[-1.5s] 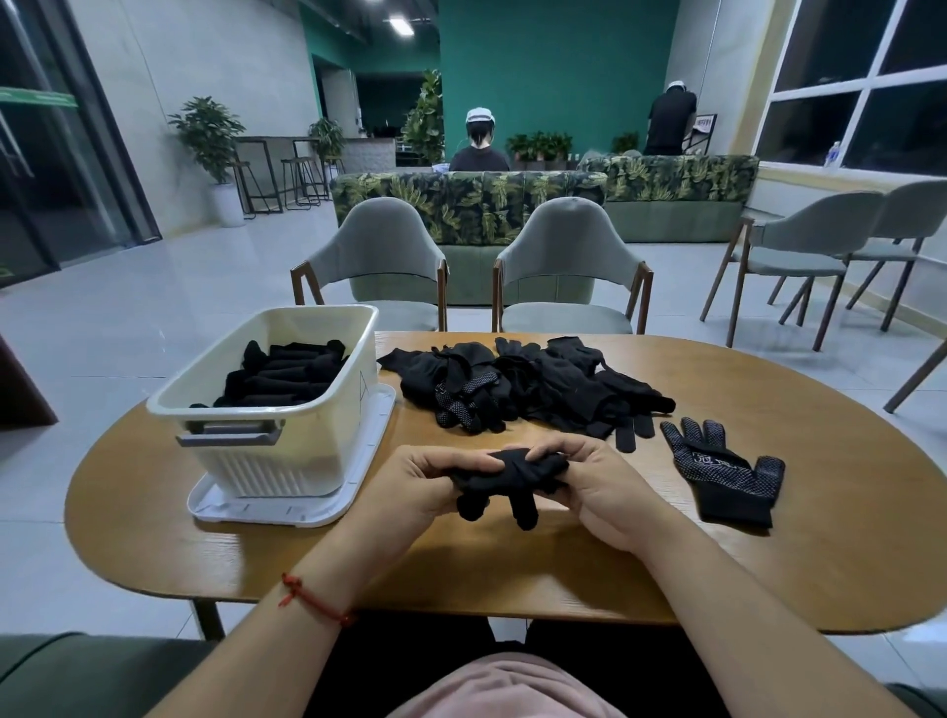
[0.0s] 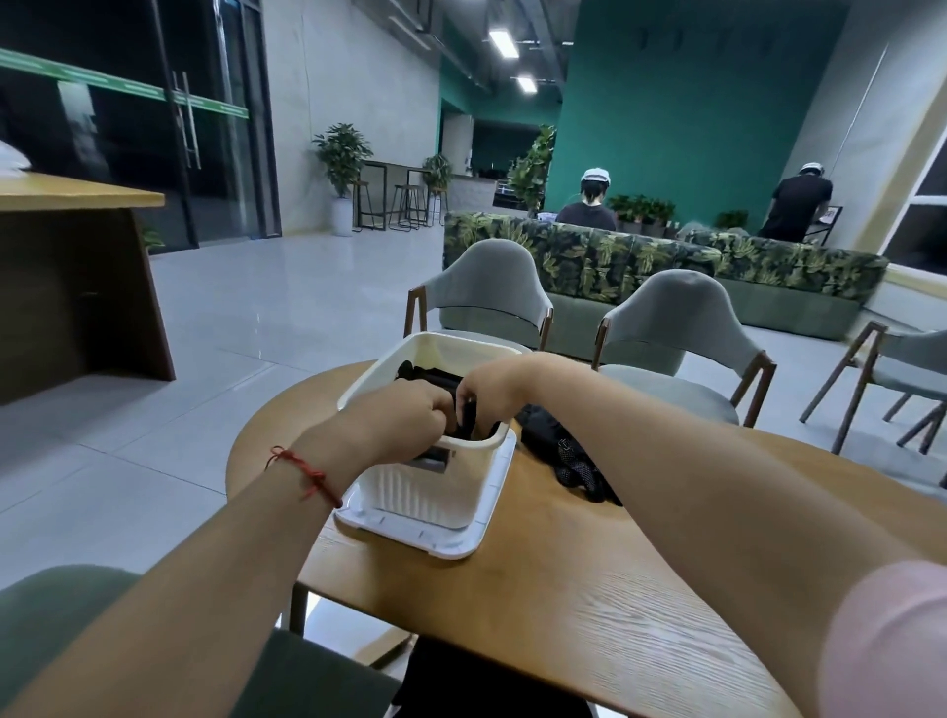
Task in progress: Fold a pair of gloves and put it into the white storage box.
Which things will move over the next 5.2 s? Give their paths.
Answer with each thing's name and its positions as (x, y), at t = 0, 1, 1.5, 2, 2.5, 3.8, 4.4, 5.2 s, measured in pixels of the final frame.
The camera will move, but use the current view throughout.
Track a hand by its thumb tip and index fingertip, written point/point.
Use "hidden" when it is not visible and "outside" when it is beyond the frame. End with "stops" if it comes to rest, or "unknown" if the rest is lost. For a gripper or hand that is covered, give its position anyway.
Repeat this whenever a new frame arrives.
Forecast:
folded pair of black gloves: (462, 412) (482, 413) hidden hidden hidden hidden hidden hidden
black knit glove: hidden hidden hidden hidden (711, 508) (660, 565) (667, 558) (644, 567)
left hand: (425, 417)/(447, 436) (456, 395)/(478, 404) (580, 469)/(591, 469) (603, 516)/(607, 494) (609, 529)/(624, 510) (663, 540)/(656, 509) (638, 515)/(648, 529) (595, 540)/(636, 516)
right hand: (479, 428)/(468, 422) (511, 362)/(522, 376) (679, 476)/(650, 456) (709, 510)/(706, 481) (730, 495)/(727, 482) (718, 532)/(712, 529) (773, 513)/(760, 513) (791, 495)/(772, 484)

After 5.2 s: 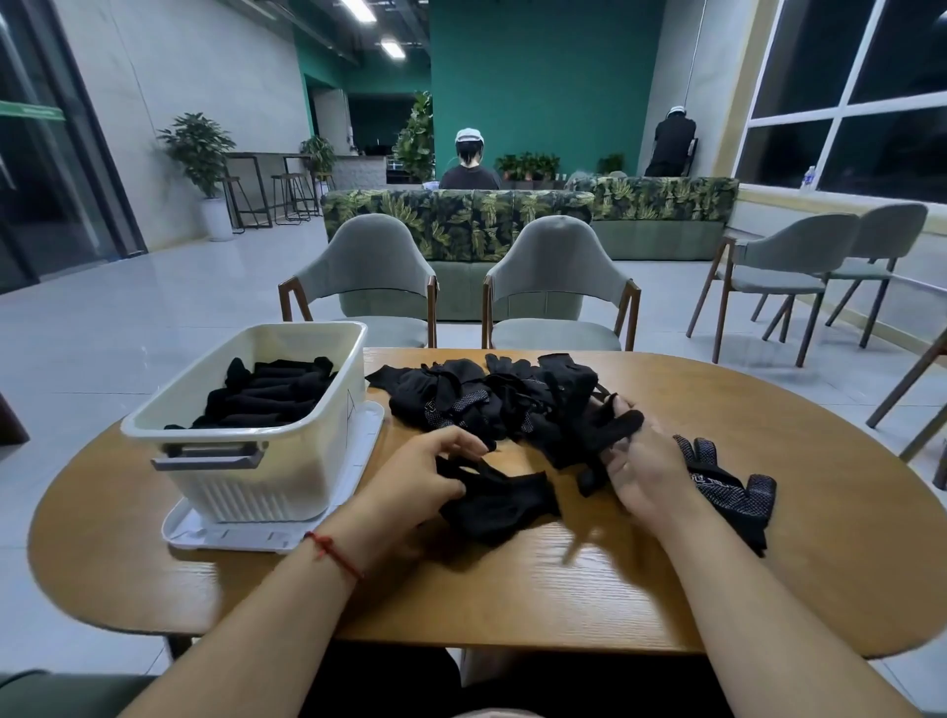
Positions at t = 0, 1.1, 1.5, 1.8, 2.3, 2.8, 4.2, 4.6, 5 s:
black knit glove: (496, 503) (472, 505) (466, 501) (465, 511) (470, 511) (474, 517) (467, 528) (466, 550) (459, 543)
black knit glove: (577, 432) (561, 482) (558, 486) (568, 497) (568, 432) (524, 401) (465, 430) (460, 507) (460, 517)
left hand: (450, 491)/(482, 458) (428, 505)/(471, 469) (482, 510)/(469, 495) (456, 536)/(473, 512) (501, 503)/(484, 460) (509, 499)/(498, 458) (461, 527)/(452, 493) (454, 536)/(436, 509) (426, 524)/(437, 495)
right hand: (618, 402)/(602, 397) (644, 446)/(647, 435) (600, 464)/(598, 458) (595, 478)/(597, 441) (578, 388)/(577, 365) (528, 363)/(519, 338) (478, 413)/(467, 392) (485, 540)/(460, 504) (485, 548)/(451, 532)

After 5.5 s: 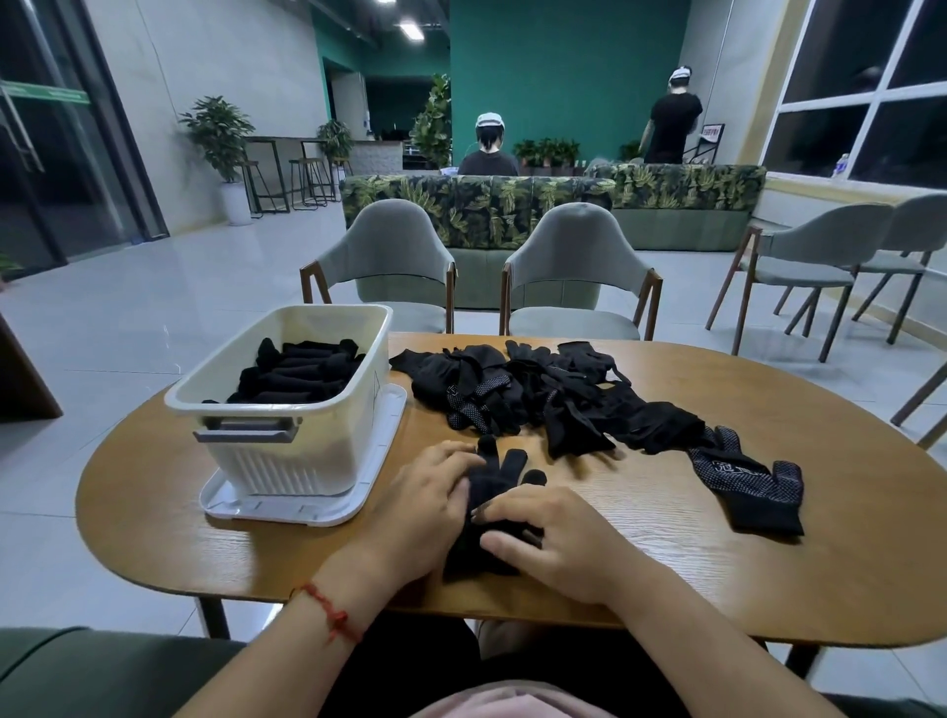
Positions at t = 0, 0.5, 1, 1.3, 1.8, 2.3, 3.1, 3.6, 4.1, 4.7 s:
black knit glove: (481, 521) (488, 520) (487, 523) (489, 514) (487, 505) (492, 507) (495, 513) (496, 513) (490, 505) (495, 494)
left hand: (461, 475)/(482, 460) (474, 454)/(492, 437) (451, 526)/(469, 477) (464, 540)/(474, 479) (464, 538)/(479, 509) (488, 500)/(509, 472) (487, 473)/(495, 442) (445, 481)/(473, 459) (467, 524)/(493, 507) (494, 533)/(502, 508)
right hand: (483, 533)/(477, 523) (499, 521)/(491, 507) (511, 501)/(505, 487) (490, 558)/(487, 546) (485, 542)/(482, 534) (500, 518)/(499, 513) (499, 520)/(500, 517) (523, 494)/(514, 490) (502, 558)/(498, 542) (515, 524)/(512, 516)

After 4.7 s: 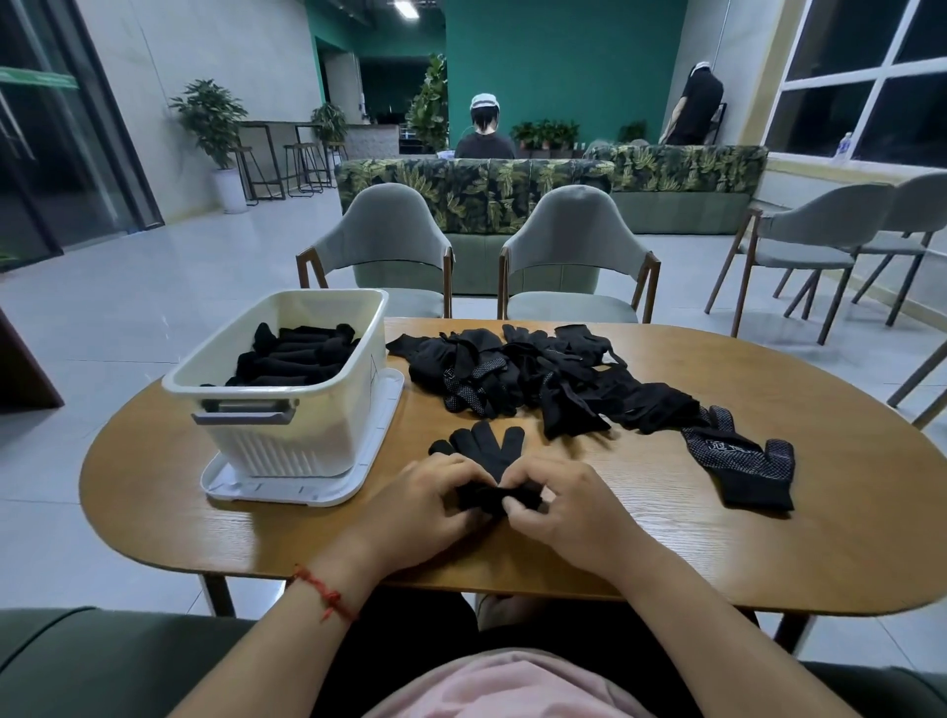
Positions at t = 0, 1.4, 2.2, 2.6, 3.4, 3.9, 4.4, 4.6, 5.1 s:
black knit glove: (490, 474) (484, 477) (501, 467) (503, 468) (496, 446) (493, 456) (486, 458) (483, 443) (339, 302)
black knit glove: (490, 471) (484, 474) (501, 462) (503, 462) (496, 443) (493, 453) (486, 455) (483, 440) (339, 299)
left hand: (489, 511)/(497, 487) (469, 463)/(465, 455) (485, 428)/(487, 428) (490, 447)/(505, 437) (477, 445)/(482, 425) (467, 461)/(482, 442) (459, 463)/(467, 444) (462, 453)/(462, 417) (320, 326)/(308, 310)
right hand: (509, 502)/(506, 495) (508, 458)/(487, 460) (500, 457)/(497, 439) (507, 457)/(499, 436) (524, 453)/(512, 421) (533, 456)/(521, 452) (524, 444)/(510, 455) (493, 444)/(510, 437) (354, 295)/(359, 260)

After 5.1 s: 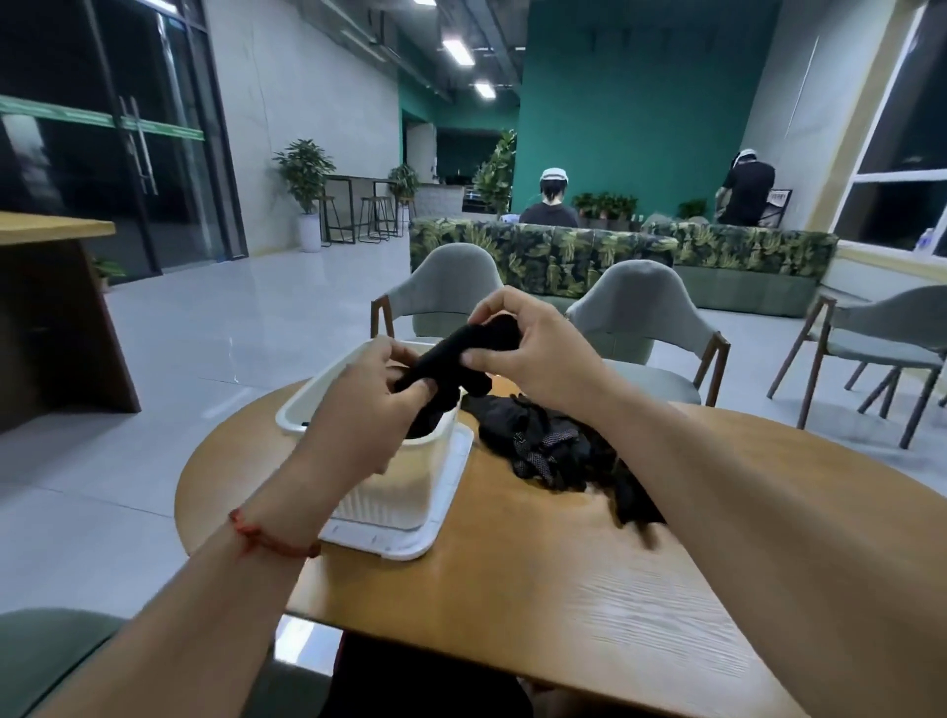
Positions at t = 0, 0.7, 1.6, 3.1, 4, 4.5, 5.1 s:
black knit glove: (451, 366) (418, 398) (410, 403) hidden hidden hidden hidden
black knit glove: (451, 363) (418, 395) (410, 400) hidden hidden hidden hidden
black knit glove: hidden hidden hidden (644, 498) (632, 550) (641, 574) (615, 588)
black knit glove: (747, 502) (747, 502) (747, 502) (747, 502) (732, 499) (720, 491) (709, 515)
left hand: (431, 385)/(423, 369) (393, 406)/(394, 390) (385, 391)/(391, 380) (621, 524)/(619, 458) (597, 556)/(627, 535) (614, 581)/(634, 533) (605, 505)/(595, 499)
right hand: (466, 360)/(475, 329) (444, 382)/(436, 379) (426, 420)/(436, 404) (659, 467)/(655, 490) (722, 512)/(712, 493) (742, 469)/(733, 475) (702, 473)/(692, 466)

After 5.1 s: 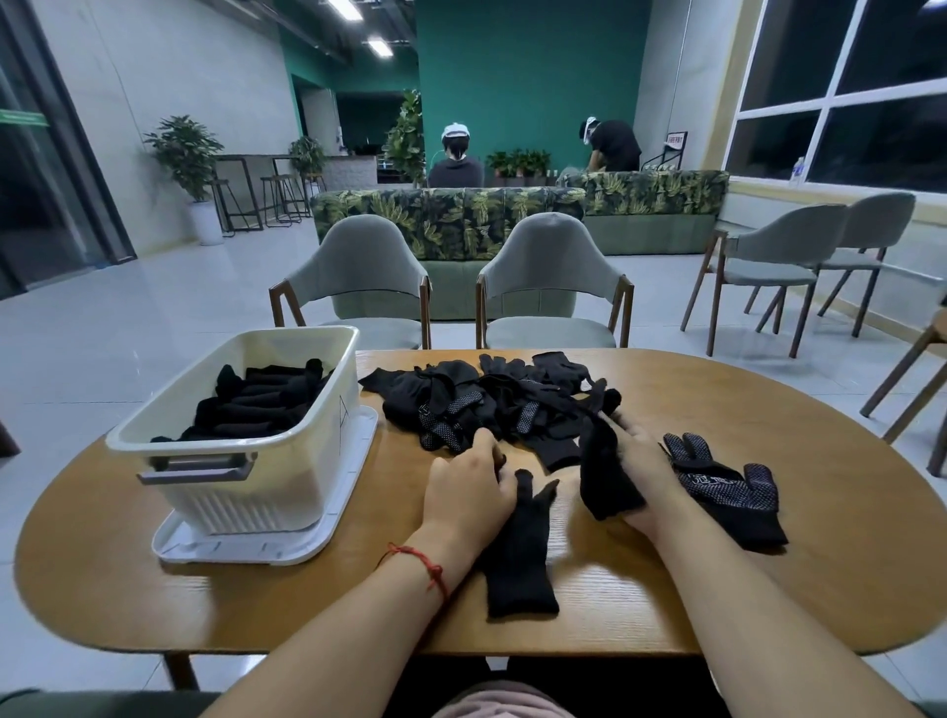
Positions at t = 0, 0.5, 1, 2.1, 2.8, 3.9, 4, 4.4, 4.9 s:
black knit glove: (518, 545) (519, 547) (516, 564) (516, 564) (509, 552) (504, 551) (505, 549) (503, 540) (497, 547)
black knit glove: (601, 456) (569, 446) (562, 443) (504, 519) (501, 526) (502, 535) (503, 537) (502, 526) (496, 534)
left hand: (508, 465)/(497, 460) (509, 454)/(514, 462) (552, 426)/(575, 452) (475, 513)/(477, 488) (497, 574)/(475, 488) (508, 577)/(489, 556) (509, 577)/(489, 557) (498, 566)/(483, 559) (454, 477)/(452, 469)
right hand: (595, 415)/(586, 410) (578, 427)/(567, 403) (583, 424)/(564, 389) (520, 471)/(524, 426) (517, 543)/(501, 532) (493, 521)/(468, 487) (488, 508)/(464, 473) (531, 465)/(518, 456) (534, 473)/(524, 470)

